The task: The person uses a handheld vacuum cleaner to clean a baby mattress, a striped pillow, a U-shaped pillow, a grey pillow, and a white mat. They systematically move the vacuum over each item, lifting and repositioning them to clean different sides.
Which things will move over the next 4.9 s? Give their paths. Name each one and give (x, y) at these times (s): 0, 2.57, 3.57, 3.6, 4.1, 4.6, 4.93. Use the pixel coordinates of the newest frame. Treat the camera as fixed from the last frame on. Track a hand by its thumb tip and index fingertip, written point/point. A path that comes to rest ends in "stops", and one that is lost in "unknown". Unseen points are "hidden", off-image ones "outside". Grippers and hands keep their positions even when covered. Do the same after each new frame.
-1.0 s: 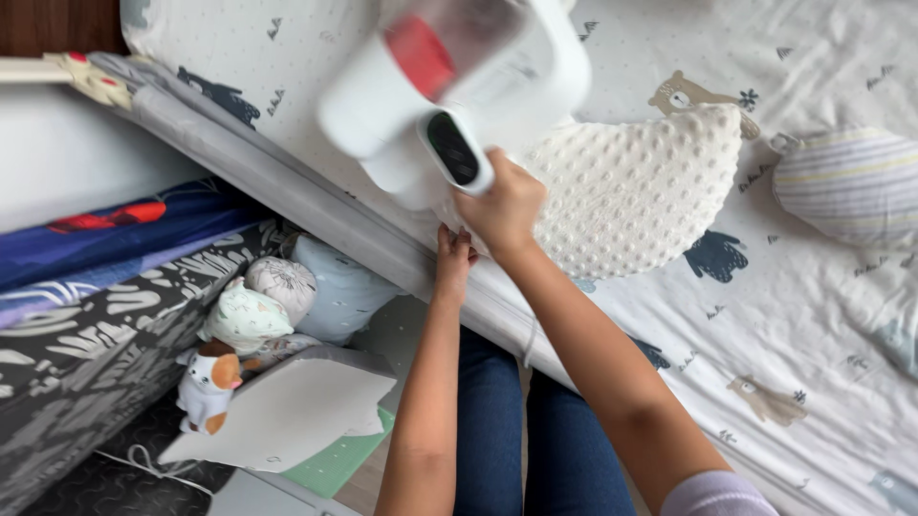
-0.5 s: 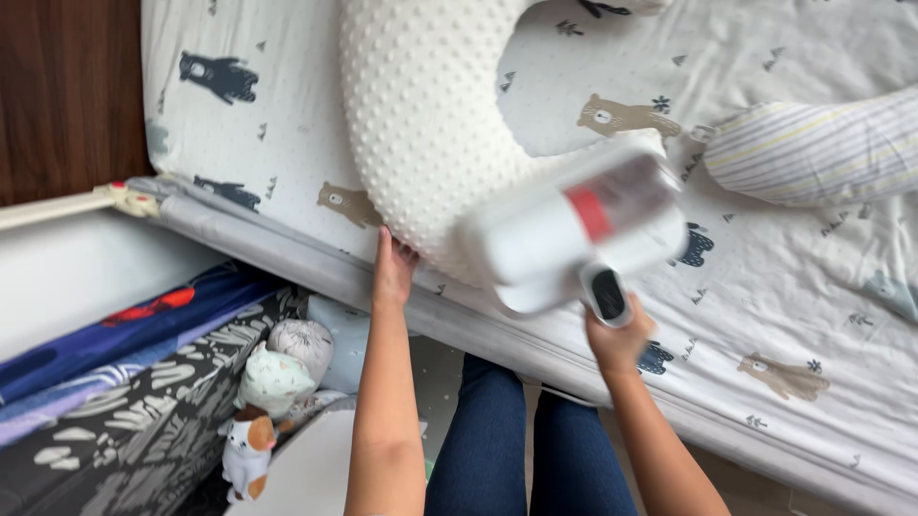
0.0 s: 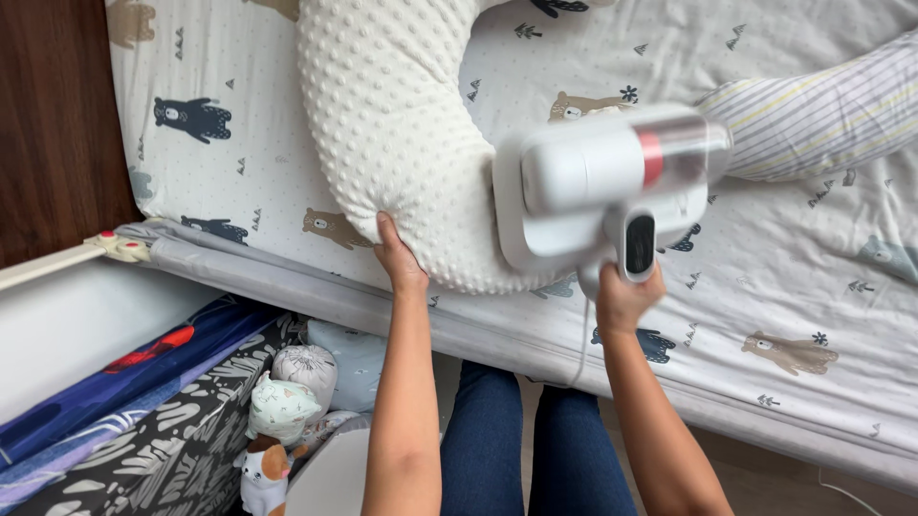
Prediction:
white handheld vacuum cleaner: (610, 193) hidden (537, 212) (521, 212) (395, 163) (654, 207) (717, 38)
purple and white U-shaped pillow: (394, 129) outside (539, 101) (539, 101) (539, 101) (556, 78) (534, 128)
left hand: (379, 213)/(392, 207) (550, 221)/(476, 195) (426, 311)/(406, 288) (420, 315)/(400, 294) (399, 320)/(377, 306) (473, 213)/(445, 186) (499, 192)/(468, 161)

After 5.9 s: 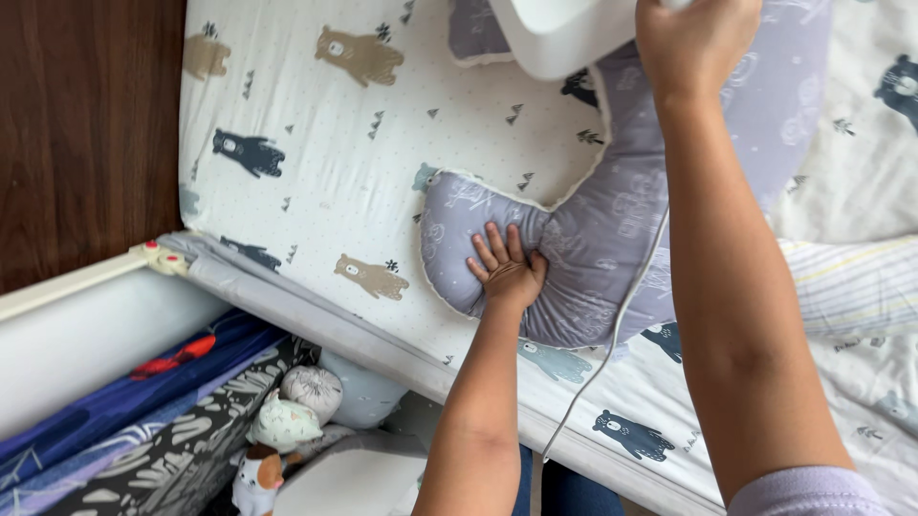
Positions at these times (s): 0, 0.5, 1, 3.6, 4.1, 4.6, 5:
white handheld vacuum cleaner: (567, 29) (777, 198) (642, 326) (510, 66) (752, 129) (687, 317) (770, 167)
purple and white U-shaped pillow: (645, 179) (615, 243) (727, 262) (636, 189) (640, 245) (716, 219) (683, 275)
left hand: (536, 255)/(507, 225) (517, 245)/(483, 211) (467, 299)/(457, 272) (529, 228)/(498, 201) (515, 224)/(480, 196) (530, 336)/(519, 284) (573, 299)/(547, 257)
right hand: outside (745, 271)/(756, 261) (639, 403)/(656, 407) (604, 56)/(608, 32) (772, 192)/(783, 174) (668, 380)/(674, 383) (729, 234)/(747, 235)

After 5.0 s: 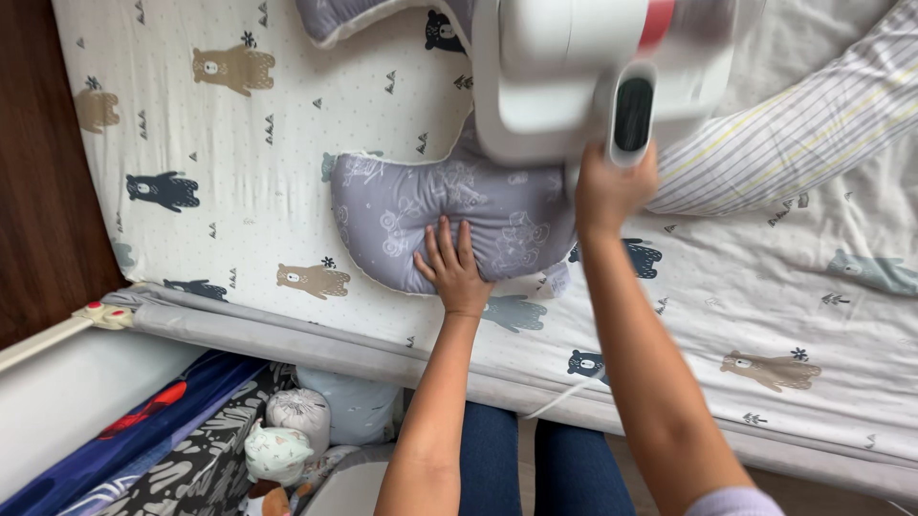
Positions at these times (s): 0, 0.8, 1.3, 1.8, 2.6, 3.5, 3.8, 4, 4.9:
white handheld vacuum cleaner: (610, 64) (628, 269) (645, 313) (545, 253) (489, 181) (447, 221) (571, 208) (567, 278) outside
purple and white U-shaped pillow: (502, 179) (570, 128) (595, 135) (291, 111) hidden hidden hidden hidden hidden
white and grey wedge pillow: (347, 484) (347, 484) (347, 484) (347, 484) (347, 484) (347, 484) (347, 484) (347, 484) outside
left hand: (509, 259)/(462, 224) (477, 233)/(458, 223) (506, 112)/(445, 59) (327, 156)/(344, 144) (383, 263)/(372, 248) (496, 369)/(485, 357) (496, 386)/(489, 373) (497, 392)/(489, 378) (482, 503)/(489, 486)
right hand: (602, 141)/(619, 137) (639, 329)/(645, 326) (648, 369)/(656, 363) (567, 314)/(579, 314) (535, 234)/(540, 231) (496, 262)/(497, 244) (605, 260)/(625, 233) (587, 344)/(612, 331) outside/(426, 509)

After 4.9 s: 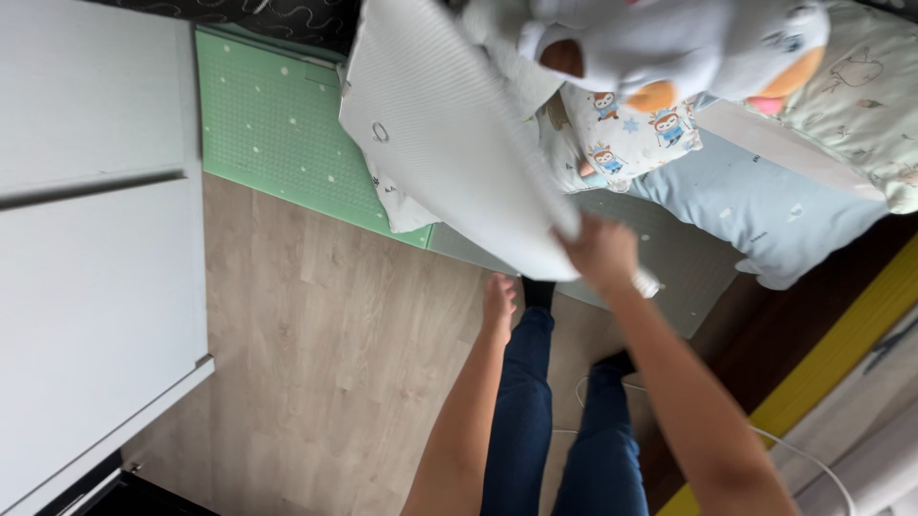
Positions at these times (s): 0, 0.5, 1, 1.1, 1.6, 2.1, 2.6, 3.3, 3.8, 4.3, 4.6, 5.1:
white and grey wedge pillow: (452, 143) (531, 298) outside outside outside outside outside outside outside outside outside outside
left hand: (496, 277)/(499, 276) (534, 317)/(568, 305) (743, 335)/(723, 329) (849, 320)/(819, 318) outside outside outside outside outside outside outside outside
right hand: (550, 230)/(577, 218) outside outside outside outside outside outside outside outside outside outside outside

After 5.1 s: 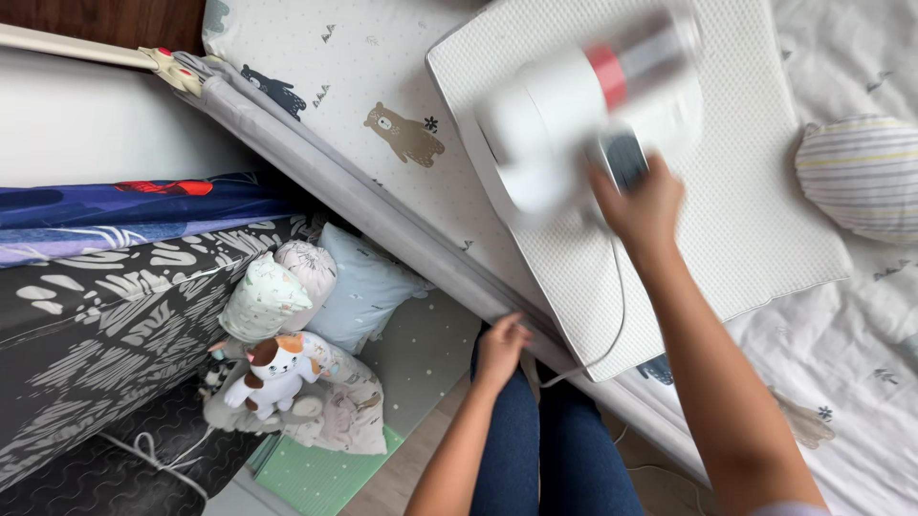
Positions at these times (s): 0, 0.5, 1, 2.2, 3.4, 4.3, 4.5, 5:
white handheld vacuum cleaner: (588, 118) (589, 129) (537, 103) (708, 56) (662, 73) (653, 266) (601, 149) (730, 237)
white and grey wedge pillow: (653, 158) (653, 158) (653, 158) (636, 165) (645, 175) (622, 158) (649, 174) (596, 176)
left hand: (524, 329)/(524, 317) (533, 316)/(530, 300) (519, 314)/(532, 308) (563, 244)/(540, 211) (564, 253)/(544, 219) (521, 289)/(520, 277) (515, 289)/(518, 280) (508, 271)/(515, 269)
right hand: (595, 172)/(623, 175) (591, 174)/(621, 186) (555, 118)/(583, 126) (753, 32)/(786, 38) (690, 77)/(720, 82) (651, 313)/(680, 319) (607, 198)/(639, 207) (719, 276)/(745, 279)

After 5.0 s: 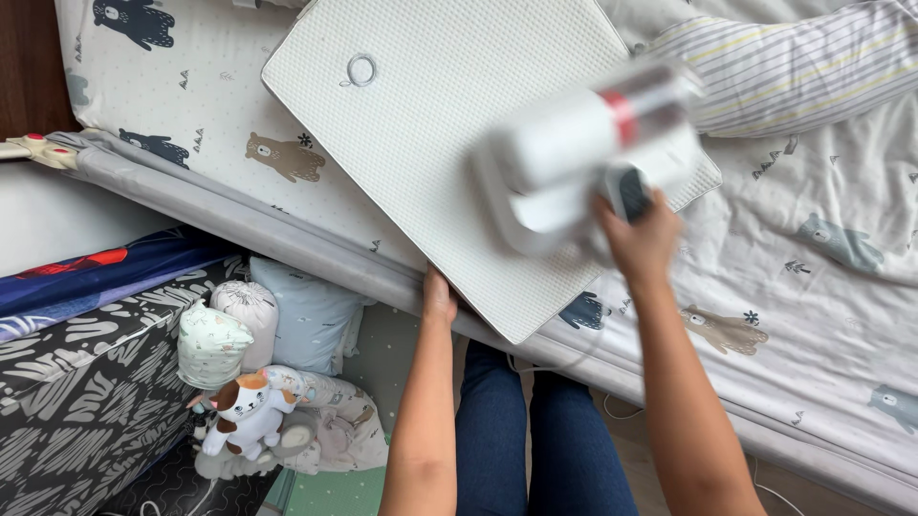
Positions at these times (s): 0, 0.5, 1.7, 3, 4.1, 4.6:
white handheld vacuum cleaner: (591, 158) (676, 247) (678, 166) outside (639, 289) (620, 17)
white and grey wedge pillow: (473, 136) (467, 160) (495, 113) (514, 173) (543, 118) (544, 157)
left hand: (433, 252)/(446, 247) (431, 249)/(451, 236) (539, 212)/(555, 222) (522, 227)/(521, 249) (463, 230)/(455, 220) (481, 236)/(469, 222)
right hand: (596, 198)/(624, 192) (704, 289)/(712, 293) (731, 230)/(738, 224) (640, 34)/(648, 37) (628, 338)/(658, 339) (592, 60)/(629, 77)

